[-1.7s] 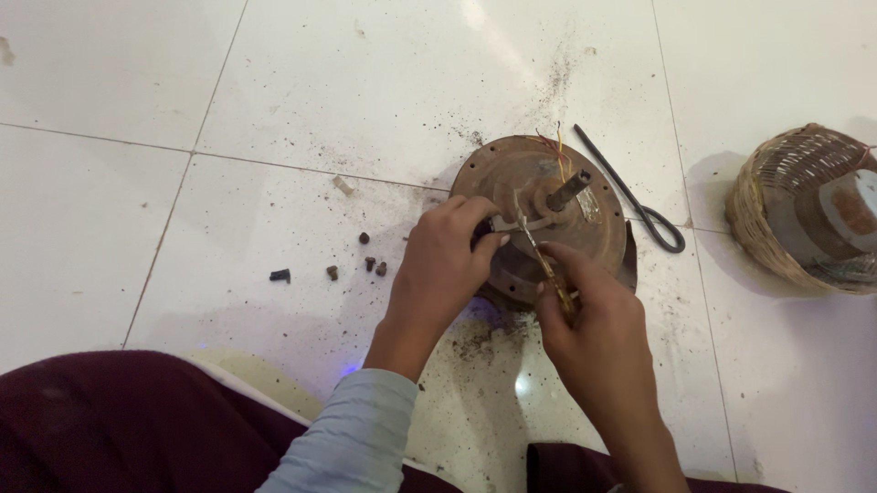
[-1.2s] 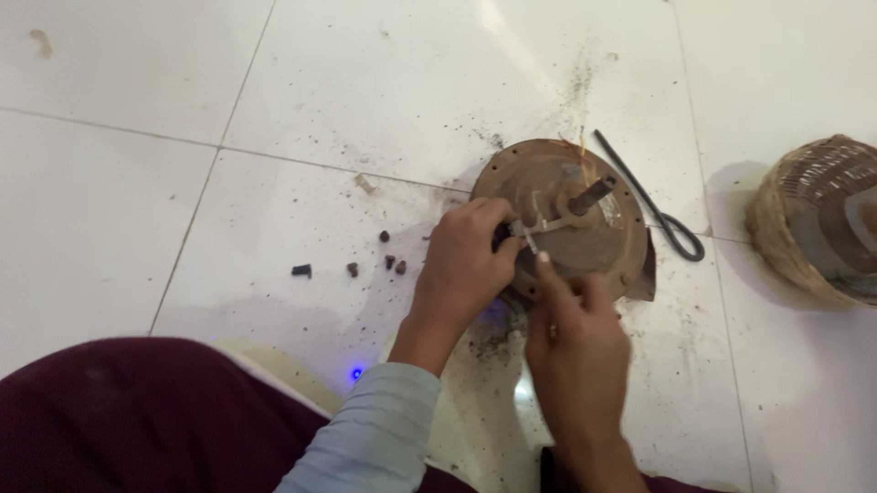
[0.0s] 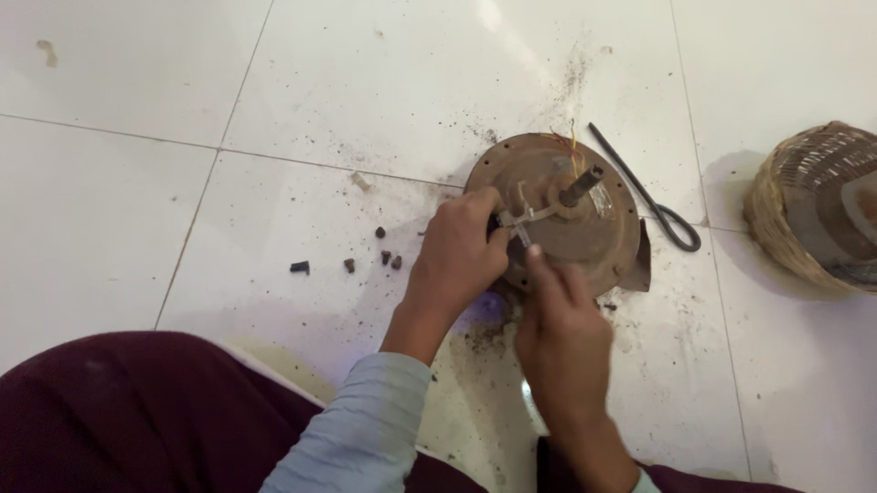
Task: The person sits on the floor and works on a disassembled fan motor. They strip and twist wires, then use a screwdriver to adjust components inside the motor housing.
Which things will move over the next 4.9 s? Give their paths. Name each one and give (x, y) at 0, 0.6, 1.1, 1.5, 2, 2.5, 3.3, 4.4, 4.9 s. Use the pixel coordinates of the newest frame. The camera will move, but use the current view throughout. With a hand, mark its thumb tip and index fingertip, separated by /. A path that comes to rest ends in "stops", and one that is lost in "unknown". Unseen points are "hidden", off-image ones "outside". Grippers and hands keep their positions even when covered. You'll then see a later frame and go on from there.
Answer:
yellow-handled screwdriver: (530, 249) (530, 243) (520, 244) (518, 242) (520, 243) (535, 237) (587, 260) (554, 256) (503, 319)
plastic clamp with terminal block: (515, 219) (517, 218) (510, 221) (511, 220) (512, 220) (513, 221) (521, 213) (406, 129) (491, 192)
left hand: (506, 226)/(493, 220) (500, 226)/(495, 216) (496, 228)/(490, 212) (499, 229)/(492, 216) (495, 229)/(489, 213) (498, 233)/(489, 221) (514, 224)/(505, 210) (420, 148)/(429, 170) (486, 201)/(483, 176)
right hand: (540, 288)/(538, 247) (540, 280)/(536, 243) (535, 276)/(535, 238) (537, 285)/(533, 250) (533, 282)/(531, 240) (531, 282)/(531, 246) (571, 279)/(600, 232) (544, 266)/(542, 259) (486, 311)/(481, 296)

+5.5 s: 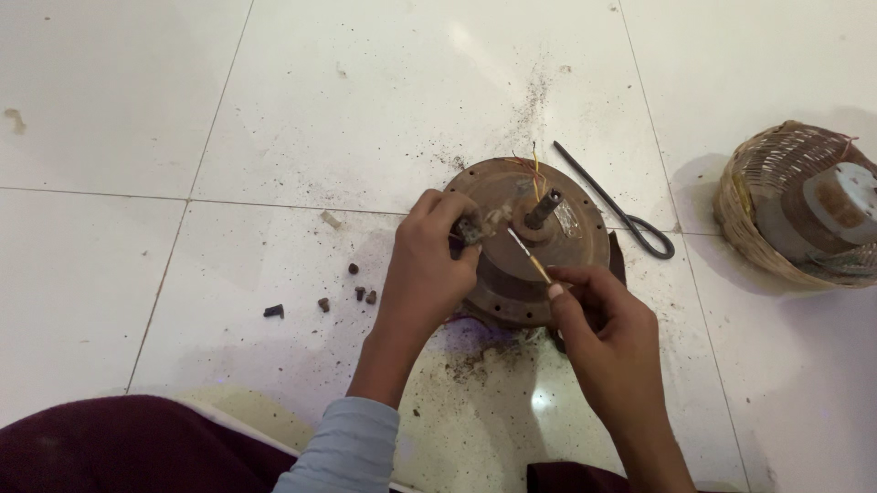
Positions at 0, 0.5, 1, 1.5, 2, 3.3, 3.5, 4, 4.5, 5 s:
yellow-handled screwdriver: (544, 275) (524, 286) (520, 290) (522, 279) (517, 285) (528, 284) (520, 288) (524, 280) (527, 279) (568, 281)
plastic clamp with terminal block: (481, 226) (490, 238) (493, 241) (492, 240) (491, 240) (497, 238) (496, 237) (495, 236) (492, 235) (487, 232)
right hand: (554, 294)/(548, 282) (523, 298)/(527, 277) (517, 303)/(521, 286) (527, 292)/(522, 280) (516, 298)/(519, 282) (525, 307)/(531, 285) (516, 313)/(521, 292) (516, 310)/(519, 291) (520, 302)/(520, 283) (583, 296)/(571, 284)

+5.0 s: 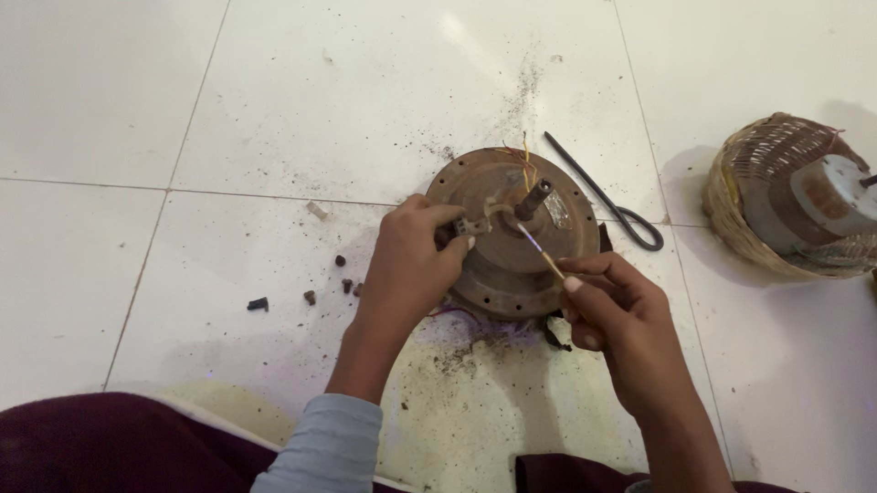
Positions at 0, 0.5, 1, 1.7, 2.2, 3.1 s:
yellow-handled screwdriver: (558, 273) (535, 278) (535, 279) (529, 276) (538, 278) (571, 277)
plastic clamp with terminal block: (477, 223) (473, 227) (487, 218) (498, 213) (501, 216) (473, 223)
left hand: (467, 242)/(458, 215) (461, 224)/(459, 213) (479, 232)/(480, 206) (492, 219)/(487, 206) (497, 217)/(487, 191) (458, 219)/(464, 206)
right hand: (572, 288)/(560, 276) (538, 292)/(535, 274) (529, 290)/(532, 275) (523, 281)/(525, 269) (543, 288)/(543, 282) (575, 290)/(579, 267)

